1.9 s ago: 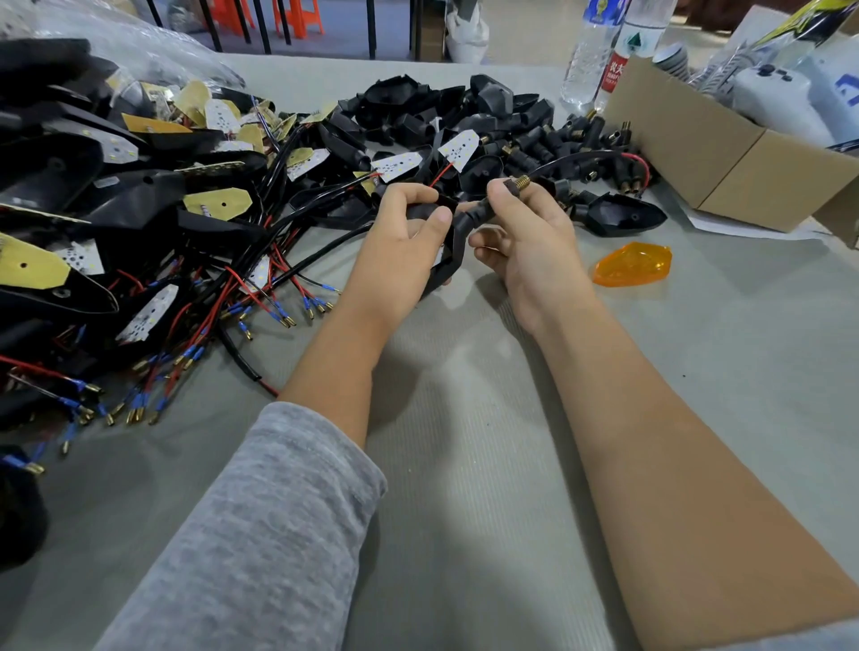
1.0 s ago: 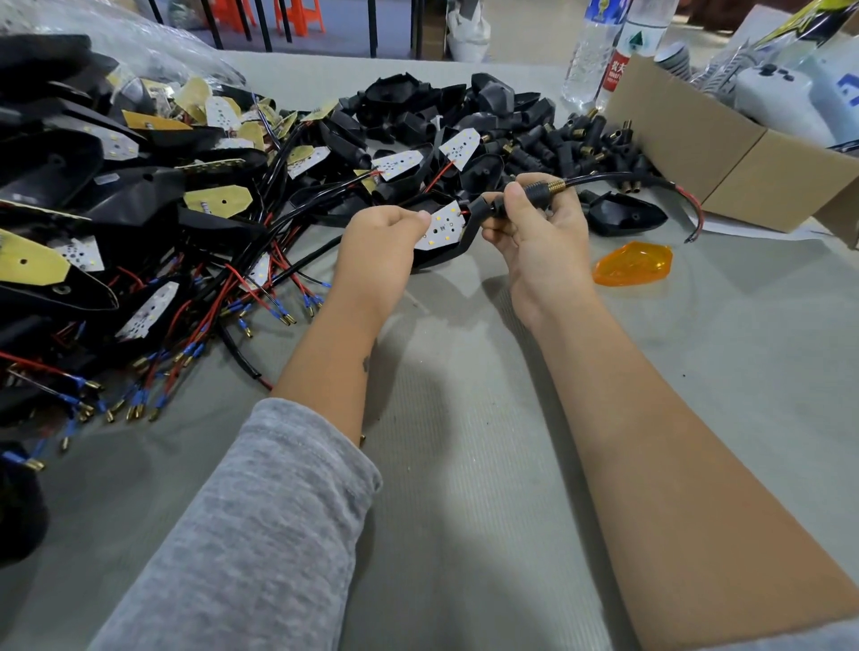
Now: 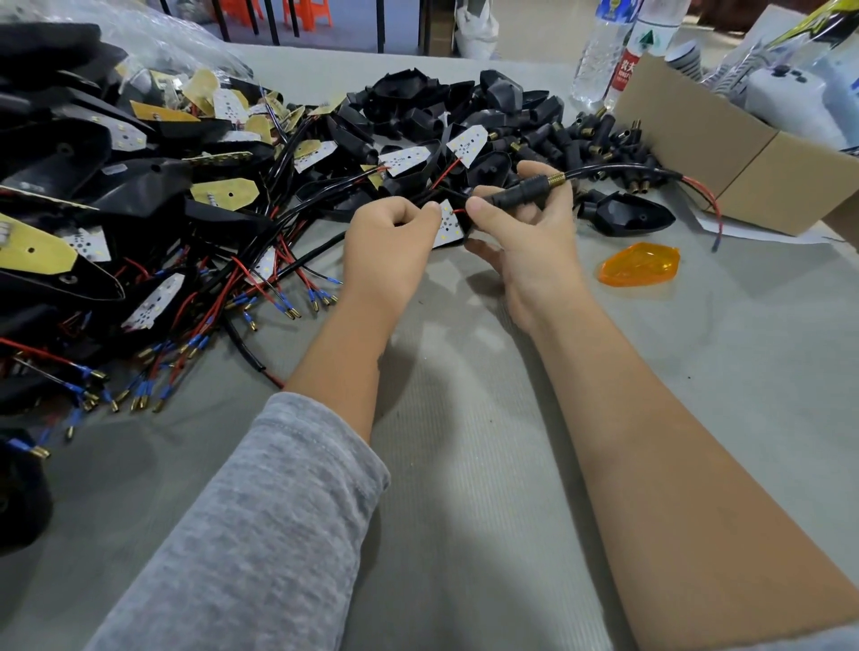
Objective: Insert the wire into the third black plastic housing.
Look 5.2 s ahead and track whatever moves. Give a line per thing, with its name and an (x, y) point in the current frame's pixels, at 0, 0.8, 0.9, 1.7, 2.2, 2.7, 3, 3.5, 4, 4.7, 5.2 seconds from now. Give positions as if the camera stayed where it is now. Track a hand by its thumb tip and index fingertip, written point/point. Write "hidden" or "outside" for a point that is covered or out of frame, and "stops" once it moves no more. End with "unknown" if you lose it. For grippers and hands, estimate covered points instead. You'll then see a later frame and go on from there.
black turn signal housing with LED board, stem and cable: (459, 217) (460, 206) (458, 214) (428, 211) (434, 197) (394, 171) (351, 165) (305, 176) (286, 183) (290, 199) (293, 198)
left hand: (432, 201)/(416, 239) (454, 193)/(432, 188) (456, 203)/(453, 223) (421, 188)/(411, 183) (394, 185)/(406, 191) (434, 190)/(445, 193) (414, 184)/(416, 171) (375, 173)/(378, 163) (362, 176)/(363, 170) (435, 208)/(436, 195) (401, 209)/(371, 191)
right hand: (471, 204)/(513, 173) (484, 191)/(513, 168) (493, 186)/(510, 174) (546, 190)/(532, 196) (558, 193)/(544, 199) (505, 194)/(503, 197) (468, 206)/(457, 207) (484, 199)/(467, 204) (533, 187)/(496, 203) (569, 197)/(542, 198) (579, 199)/(552, 202)

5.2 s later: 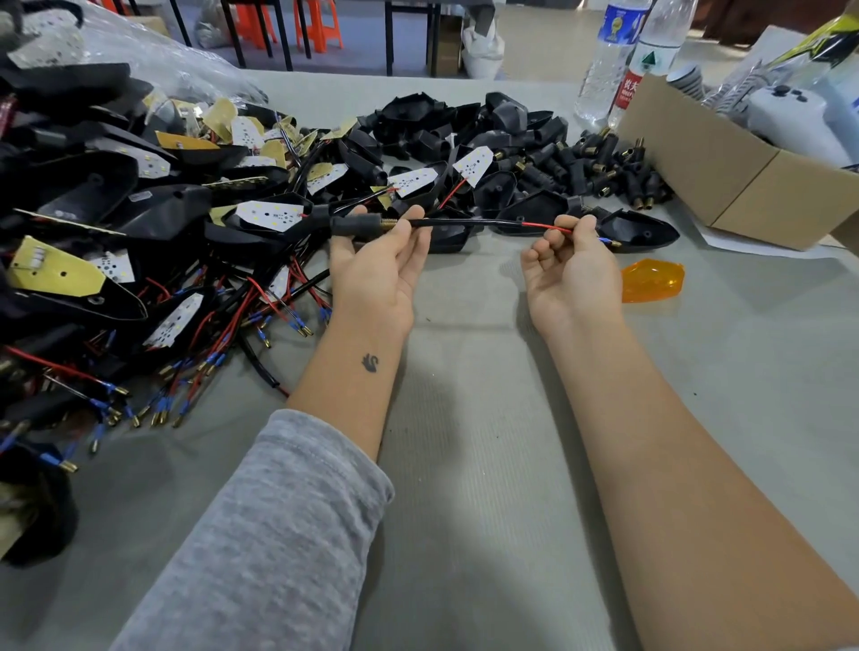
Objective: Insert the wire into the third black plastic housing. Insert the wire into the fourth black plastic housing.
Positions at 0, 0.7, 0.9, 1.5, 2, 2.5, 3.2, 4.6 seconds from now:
black turn signal housing with LED board, stem and cable: (306, 220) (282, 222) (279, 213) outside outside hidden hidden hidden
white and yellow LED board with black cable: (412, 180) (412, 180) (412, 180) (412, 180) (412, 180) (412, 180) (412, 180) (437, 135)
left hand: (409, 229)/(381, 212) (388, 234)/(354, 210) (383, 231)/(357, 199) (168, 34)/(185, 19) outside outside (339, 244)/(331, 239) (322, 187)/(317, 189)
right hand: (582, 217)/(556, 221) (479, 251)/(458, 239) (473, 267)/(455, 264) (224, 272)/(231, 281) outside (296, 270)/(274, 283) (417, 266)/(397, 273) (416, 261)/(398, 269)

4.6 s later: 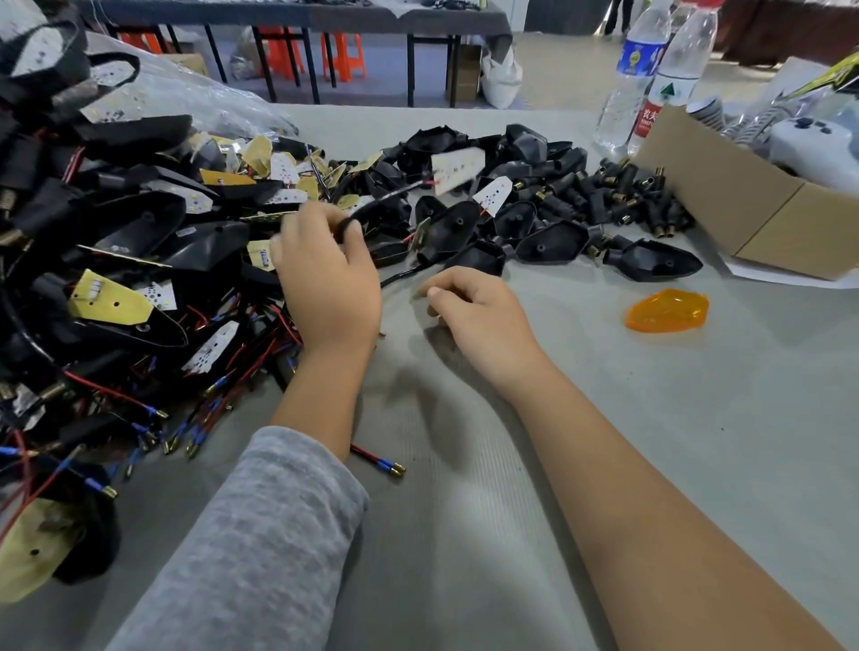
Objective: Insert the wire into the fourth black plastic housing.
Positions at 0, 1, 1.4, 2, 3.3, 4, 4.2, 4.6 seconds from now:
white and yellow LED board with black cable: (456, 169) (712, 268) (690, 296) (736, 373) (706, 292) (727, 322) (738, 335) (725, 346)
black plastic housing shell: (476, 259) (476, 259) (476, 259) (476, 259) (471, 302) (454, 236) (466, 238) (463, 249)
left hand: (347, 220)/(342, 221) (436, 256)/(446, 258) (453, 284)/(464, 278) (459, 270)/(473, 265) (447, 289)/(445, 279) (427, 282)/(444, 229) (441, 290)/(439, 230) (451, 280)/(440, 236)
right hand: (435, 289)/(417, 297) (595, 232)/(572, 236) (524, 225)/(509, 234) (578, 225)/(528, 250) (495, 255)/(495, 244) (532, 230)/(523, 233) (528, 237)/(522, 233) (481, 257)/(487, 252)

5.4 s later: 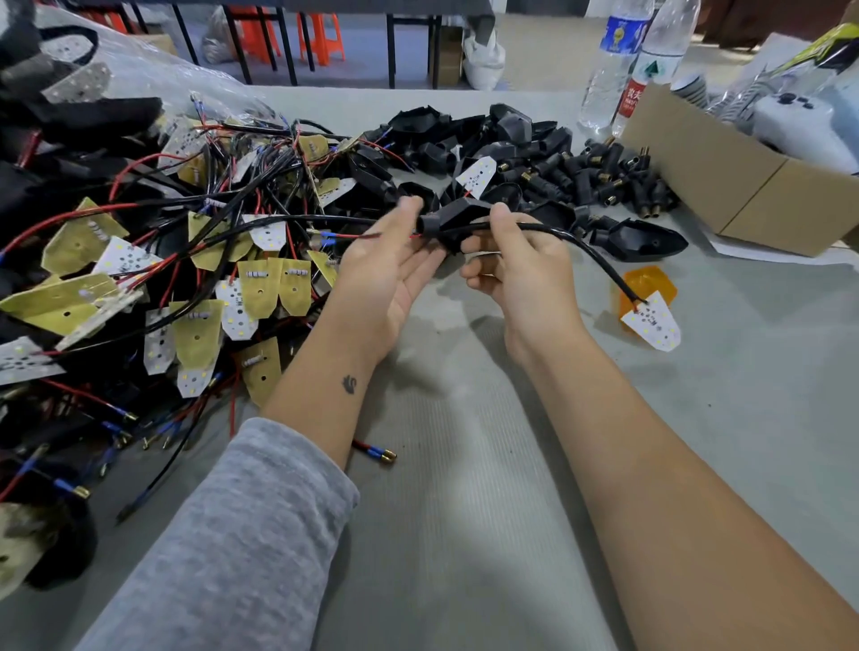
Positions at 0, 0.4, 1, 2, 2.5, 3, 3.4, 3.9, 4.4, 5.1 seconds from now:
white and yellow LED board with black cable: (652, 322) (646, 332) (637, 247) (511, 238) (473, 227) (462, 231) (451, 232) (451, 231) (466, 235) (454, 250)
black plastic housing shell: (459, 221) (464, 222) (464, 230) (447, 219) (429, 222) (456, 232) (457, 228) (450, 223) (457, 238) (461, 249)
left hand: (404, 203)/(427, 204) (375, 198)/(425, 183) (416, 218)/(424, 213) (363, 206)/(395, 207) (331, 210)/(367, 208) (423, 230)/(427, 213) (421, 230)/(419, 206) (419, 231)/(413, 205) (423, 234)/(417, 212) (392, 219)/(418, 229)
right hand: (497, 208)/(470, 227) (507, 204)/(486, 231) (480, 219)/(474, 244) (465, 232)/(468, 221) (462, 246)/(465, 227) (461, 233)/(456, 233) (470, 232)/(462, 242) (472, 225)/(457, 231) (479, 240)/(489, 223) (470, 253)/(478, 244)

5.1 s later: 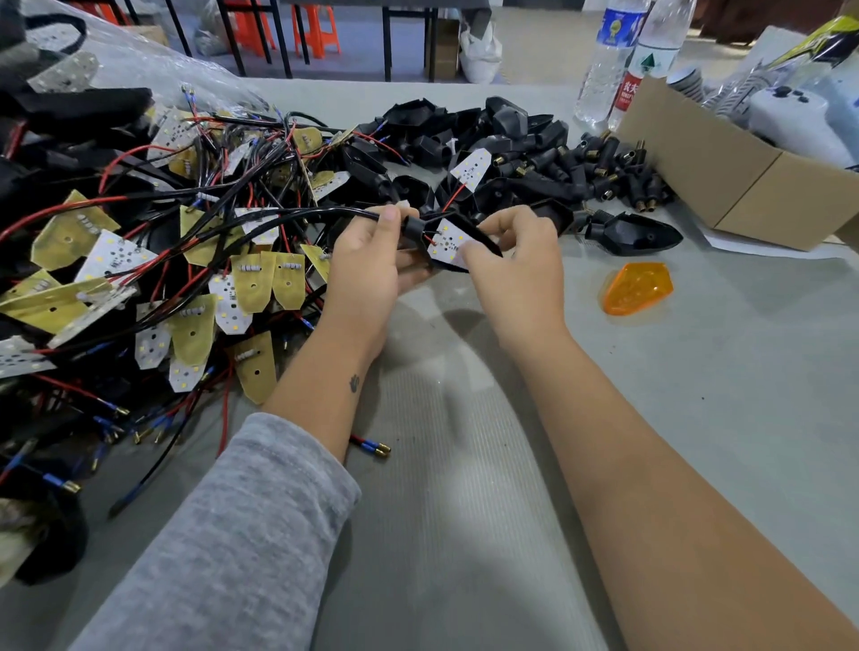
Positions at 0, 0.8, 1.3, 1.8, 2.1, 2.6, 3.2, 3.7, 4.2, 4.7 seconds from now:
white and yellow LED board with black cable: (451, 243) (471, 377) (500, 367) (507, 384) (528, 396) (504, 348) (521, 408) (527, 406) (536, 485) (513, 537)
black plastic housing shell: (459, 242) (474, 384) (496, 377) (492, 373) (513, 378) (494, 334) (507, 383) (515, 382) (505, 454) (457, 516)
left hand: (389, 212)/(415, 222) (484, 291)/(489, 323) (467, 258)/(479, 291) (371, 223)/(381, 233) (338, 202)/(365, 195) (350, 212)/(401, 243) (328, 203)/(360, 196) (317, 201)/(349, 203) (337, 207)/(371, 200) (416, 226)/(438, 228)
right hand: (467, 247)/(476, 237) (452, 237)/(437, 255) (493, 219)/(475, 238) (482, 238)/(468, 255) (488, 246)/(477, 265) (559, 229)/(545, 236) (475, 244)/(470, 272) (453, 254)/(458, 291) (409, 289)/(426, 321) (510, 230)/(492, 233)

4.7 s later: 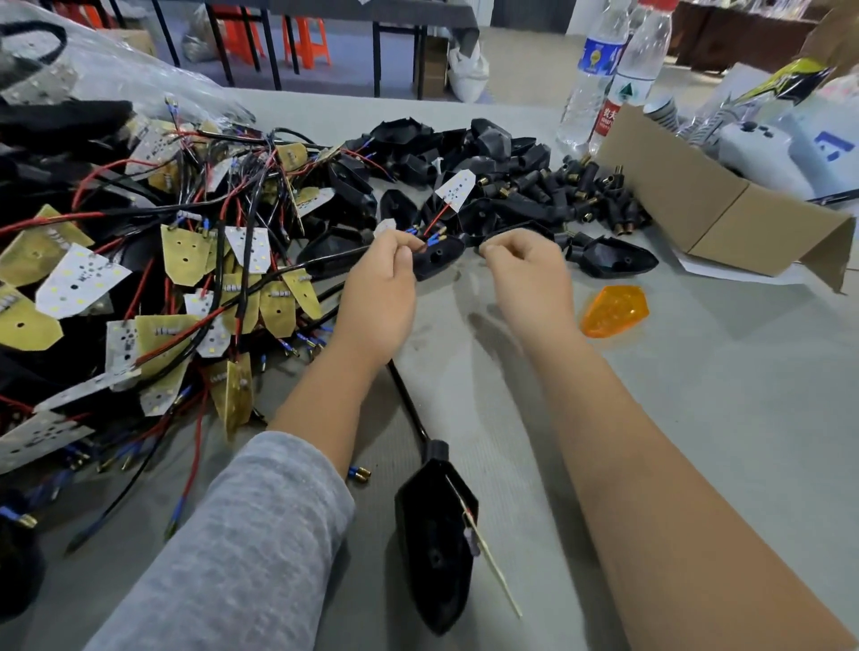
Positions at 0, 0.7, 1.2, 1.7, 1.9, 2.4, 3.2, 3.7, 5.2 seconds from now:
white and yellow LED board with black cable: (491, 561) (472, 545) (485, 565) (489, 560) (496, 567) (506, 553) (517, 555) (517, 556) (524, 552)
black plastic housing shell: (436, 540) (435, 521) (432, 532) (431, 528) (433, 528) (433, 519) stops
black rubber stem with brass thread: hidden hidden hidden (571, 225) (532, 242) (495, 203) (466, 238) (475, 232) (486, 249)
orange plastic lens: (615, 310) (595, 331) (596, 316) (605, 315) (605, 315) (642, 309) (619, 313) stops
left hand: (399, 246)/(421, 249) (407, 253)/(425, 271) (399, 251)/(418, 268) (386, 241)/(409, 250) (395, 247)/(417, 260) (391, 255)/(417, 259) (412, 254)/(430, 259) (399, 244)/(411, 260) (435, 257)/(414, 236)
right hand: (491, 252)/(474, 255) (531, 195)/(540, 176) (506, 235)/(495, 228) (559, 234)/(548, 228) (547, 239)/(538, 251) (517, 201)/(508, 193) (463, 251)/(472, 240) (493, 215)/(461, 237) (504, 224)/(470, 233)

